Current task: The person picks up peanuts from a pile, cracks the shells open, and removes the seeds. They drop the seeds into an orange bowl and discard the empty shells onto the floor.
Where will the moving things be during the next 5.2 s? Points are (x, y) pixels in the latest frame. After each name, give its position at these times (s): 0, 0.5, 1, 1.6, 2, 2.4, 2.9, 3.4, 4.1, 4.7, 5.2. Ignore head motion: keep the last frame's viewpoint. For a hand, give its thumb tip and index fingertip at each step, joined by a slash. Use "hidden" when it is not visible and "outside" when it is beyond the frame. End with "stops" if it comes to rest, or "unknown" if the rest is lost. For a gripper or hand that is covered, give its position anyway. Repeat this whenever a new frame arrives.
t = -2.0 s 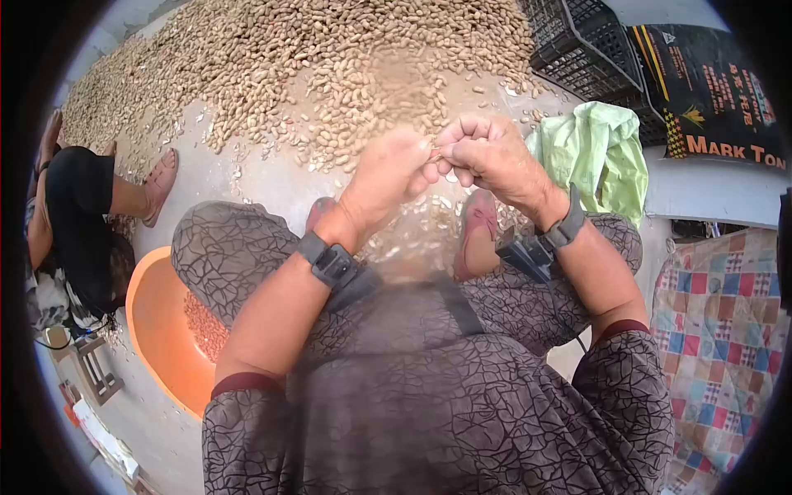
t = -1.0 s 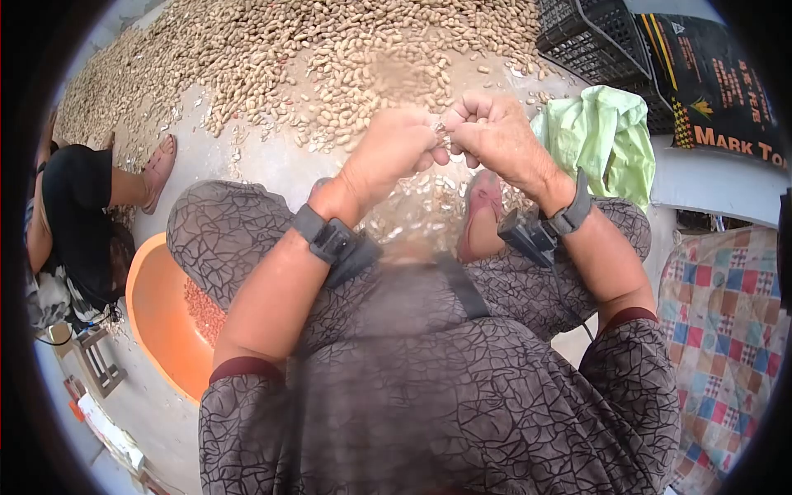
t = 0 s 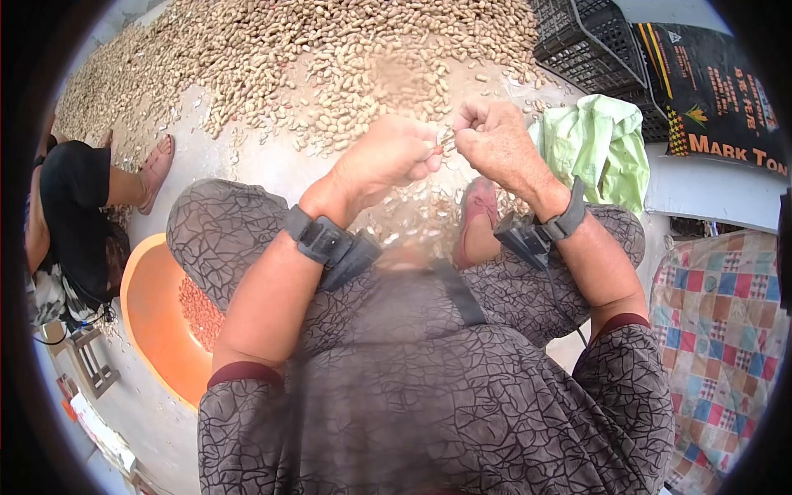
handful of unshelled peanuts: hidden hidden hidden hidden hidden (429, 94) (470, 74) (494, 113) (513, 99) hidden hidden
peanut in shell: hidden hidden hidden hidden hidden hidden hidden (477, 84) (467, 51) (494, 74) (494, 69)
left hand: (437, 148)/(448, 154) (399, 72)/(411, 98) (351, 20)/(376, 31) (324, 20)/(353, 28) (322, 23)/(344, 30) (342, 39)/(367, 53) (404, 37)/(422, 60) (478, 92)/(484, 75) (448, 46)/(463, 47) (480, 50)/(487, 70) (493, 68)/(504, 69)
right hand: (464, 129)/(460, 133) (450, 157)/(457, 165) (404, 164)/(410, 161) (400, 167)/(405, 163) (408, 160)/(410, 159) (412, 81)/(415, 85) (455, 34)/(447, 49) (481, 54)/(464, 72) (497, 55)/(480, 58) (515, 74)/(508, 68) (512, 61)/(493, 55)

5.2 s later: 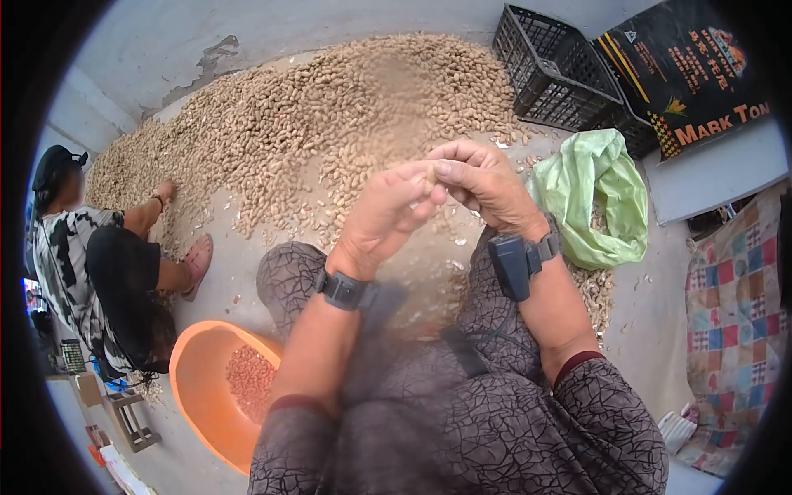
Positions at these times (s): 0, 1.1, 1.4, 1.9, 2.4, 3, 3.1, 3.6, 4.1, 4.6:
peanut in shell: (429, 177) (439, 170) (436, 166) (438, 164) (429, 156) (440, 157) (439, 156) (415, 155) (426, 164) (427, 177)
left hand: (426, 178)/(441, 171) (432, 171)/(452, 190) (428, 169)/(452, 165) (436, 166)/(458, 163) (413, 157)/(448, 169) (425, 167)/(447, 163) (423, 167)/(446, 164) (406, 163)/(419, 151) (419, 160)/(428, 177) (417, 170)/(430, 188)
right hand: (439, 167)/(429, 163) (440, 165)/(429, 172) (432, 168)/(426, 172) (433, 169)/(430, 169) (432, 153)/(426, 164) (427, 165)/(432, 176) (426, 164)/(430, 178) (413, 165)/(409, 173) (422, 182)/(423, 190) (428, 191)/(428, 197)

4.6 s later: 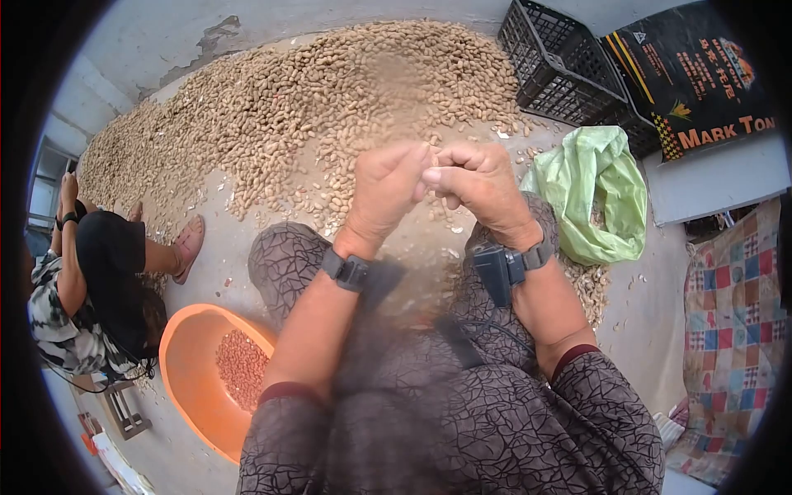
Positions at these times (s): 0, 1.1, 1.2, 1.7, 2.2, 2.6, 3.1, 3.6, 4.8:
peanut in shell: (432, 158) (420, 151) (418, 153) (423, 158) (418, 160) (441, 144) (433, 151) (431, 155) (425, 154)
left hand: (422, 151)/(434, 171) (411, 146)/(417, 145) (411, 147)/(416, 148) (411, 157)/(418, 155) (402, 159)/(412, 154) (409, 141)/(420, 161) (427, 156)/(434, 170) (414, 152)/(425, 165) (418, 154)/(431, 172)
right hand: (432, 174)/(432, 180) (424, 160)/(430, 168) (424, 162)/(432, 168) (423, 166)/(434, 171) (426, 165)/(433, 168) (442, 144)/(440, 151) (437, 150)/(431, 159) (438, 154)/(432, 159) (434, 156)/(441, 162)

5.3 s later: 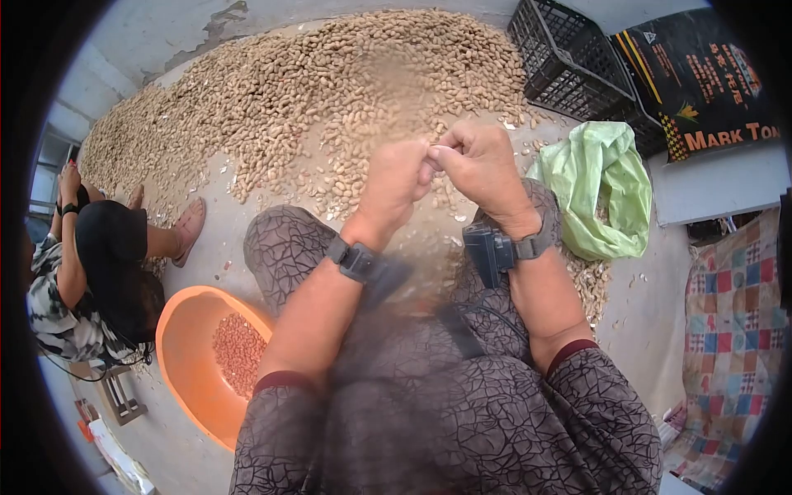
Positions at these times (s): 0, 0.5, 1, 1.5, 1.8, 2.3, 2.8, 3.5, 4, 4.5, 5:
peanut in shell: hidden hidden hidden hidden hidden hidden (420, 142) (423, 148) (423, 146) (426, 157) (420, 160)
left hand: (427, 146)/(432, 159) (425, 151)/(427, 161) (424, 153)/(429, 170) (423, 182)/(410, 209) (405, 159)/(420, 191) (420, 153)/(433, 157) (411, 145)/(428, 149) (416, 144)/(429, 157) (411, 142)/(425, 153) (426, 159)/(431, 169) (419, 161)/(423, 172)
right hand: (439, 151)/(445, 153) (439, 154)/(441, 156) (438, 157)/(445, 161) (438, 153)/(445, 160) (409, 190)/(416, 197) (451, 117)/(437, 157) (455, 115)/(435, 138) (430, 146)/(427, 143) (418, 161)/(420, 156) (423, 160)/(446, 170) (417, 164)/(434, 170)

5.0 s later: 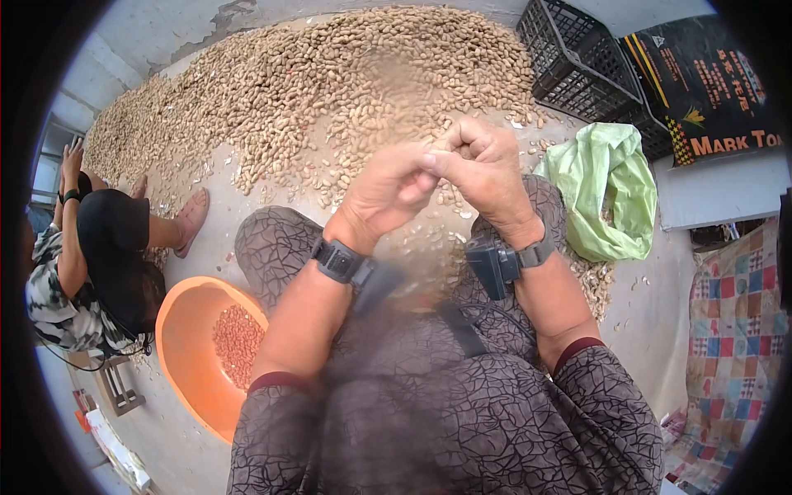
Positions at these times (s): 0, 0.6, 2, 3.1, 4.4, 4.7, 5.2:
peanut in shell: (432, 151) (428, 149) (415, 136) (468, 126) (520, 111) (569, 182) hidden
left hand: (430, 153)/(434, 163) (422, 136)/(430, 161) (409, 125)/(426, 143) (460, 121)/(482, 141) (445, 102)/(459, 95) (445, 116)/(459, 121) (444, 137)/(455, 144)
right hand: (428, 155)/(446, 162) (426, 155)/(453, 168) (431, 127)/(412, 124) (458, 125)/(449, 137) (532, 109)/(526, 117) (578, 179)/(575, 186) (517, 252)/(522, 257)

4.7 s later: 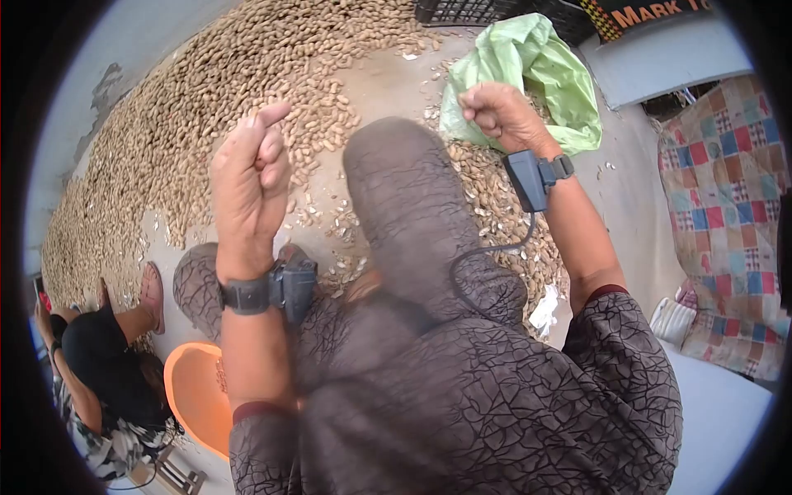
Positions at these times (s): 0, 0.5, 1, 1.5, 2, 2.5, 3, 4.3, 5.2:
peanut in shell: (463, 100) hidden hidden hidden hidden hidden hidden (442, 71) (237, 152)
left hand: (257, 113)/(284, 104) (282, 127)/(301, 125) (315, 123)/(329, 125) (326, 127)/(341, 130) (340, 130)/(355, 132) (346, 120)/(358, 124) (336, 120)/(351, 124) (311, 110)/(344, 120) (226, 140)/(252, 159)
right hand: (473, 93)/(474, 101) (455, 186)/(462, 190) (444, 193)/(446, 195) stops

